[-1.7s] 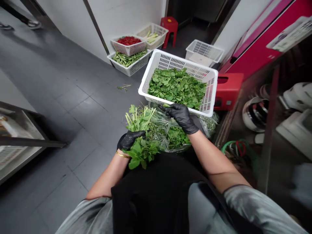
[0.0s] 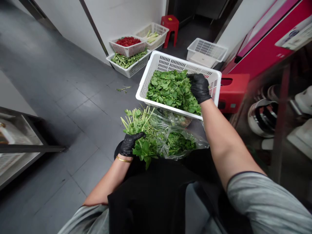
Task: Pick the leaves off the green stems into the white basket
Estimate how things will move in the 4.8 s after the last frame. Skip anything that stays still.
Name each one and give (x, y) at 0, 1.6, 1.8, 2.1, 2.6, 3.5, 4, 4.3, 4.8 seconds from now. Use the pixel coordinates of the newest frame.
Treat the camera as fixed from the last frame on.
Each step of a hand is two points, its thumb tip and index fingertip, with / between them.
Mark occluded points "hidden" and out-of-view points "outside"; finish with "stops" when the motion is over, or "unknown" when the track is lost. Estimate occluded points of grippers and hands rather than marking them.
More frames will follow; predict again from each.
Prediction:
bunch of leafy green stems: (140, 135) (140, 138) (143, 139) (143, 141) (139, 136) (142, 144) (135, 139) (142, 139) (139, 139)
right hand: (191, 85)/(186, 81) (165, 124)/(164, 121) (147, 134)/(145, 129) (158, 121)/(162, 123) (171, 106)/(173, 109) (147, 137)/(149, 138) (154, 121)/(155, 126) (155, 119)/(153, 123) (148, 137)/(152, 140)

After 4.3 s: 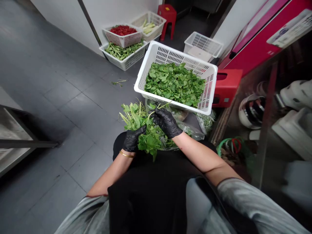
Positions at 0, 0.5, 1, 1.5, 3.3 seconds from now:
bunch of leafy green stems: (141, 129) (139, 130) (129, 125) (123, 127) (129, 126)
left hand: (147, 128)/(144, 128) (145, 128)/(142, 124) (133, 120)/(129, 118) (127, 121)/(127, 121) (130, 120)/(129, 120)
right hand: (155, 109)/(153, 113) (148, 127)/(151, 130) (153, 116)/(150, 121) (132, 118)/(130, 113) (150, 120)/(148, 124)

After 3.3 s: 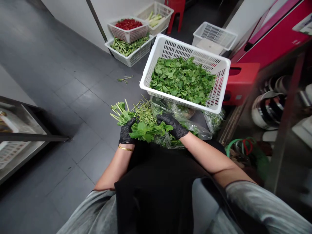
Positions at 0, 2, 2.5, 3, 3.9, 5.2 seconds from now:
bunch of leafy green stems: (134, 123) (129, 124) (135, 125) (139, 128) (142, 128) (132, 124)
left hand: (136, 117)/(134, 117) (133, 117)/(134, 115) (136, 121)/(140, 116) (145, 129)/(141, 120) (148, 126)/(147, 121) (137, 117)/(141, 114)
right hand: (156, 118)/(153, 121) (160, 96)/(156, 100) (147, 103)/(149, 100) (140, 119)/(148, 122) (148, 121)/(152, 120) (183, 72)/(188, 67)

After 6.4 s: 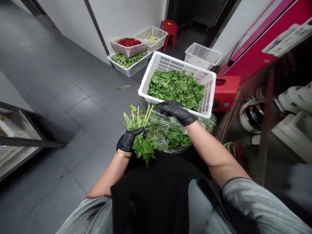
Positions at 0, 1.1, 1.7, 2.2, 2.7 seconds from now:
left hand: (145, 129)/(146, 125) (145, 132)/(140, 125) (150, 131)/(145, 123) (143, 132)/(141, 124) (146, 130)/(144, 126)
right hand: (160, 104)/(159, 107) (147, 121)/(150, 116) (147, 126)/(149, 126) (160, 114)/(163, 116) (151, 116)/(156, 121)

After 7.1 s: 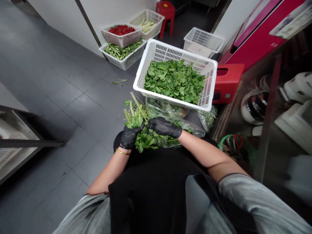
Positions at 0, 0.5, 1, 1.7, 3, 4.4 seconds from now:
bunch of leafy green stems: (139, 127) (131, 124) (135, 129) (133, 133) (138, 135) (138, 134)
left hand: (145, 126)/(140, 120) (136, 117)/(136, 115) (141, 127)/(139, 121) (138, 128)/(137, 127) (148, 134)/(143, 129) (143, 126)/(147, 125)
right hand: (147, 126)/(148, 129) (173, 90)/(166, 95) (138, 113)/(140, 114) (152, 124)/(153, 123) (156, 124)/(158, 126) (157, 122)/(156, 123)

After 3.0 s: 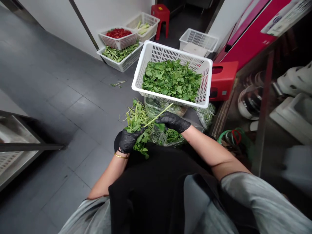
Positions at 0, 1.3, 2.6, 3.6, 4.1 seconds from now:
bunch of leafy green stems: (137, 132) (137, 131) (135, 126) (140, 134) (138, 132)
left hand: (147, 130)/(142, 126) (141, 123)/(146, 122) (136, 120)/(140, 122) (145, 131)/(141, 135) (144, 131)/(141, 129)
right hand: (154, 121)/(157, 122) (156, 118)/(154, 120) (158, 90)/(158, 93) (149, 115)/(150, 119) (166, 106)/(168, 105)

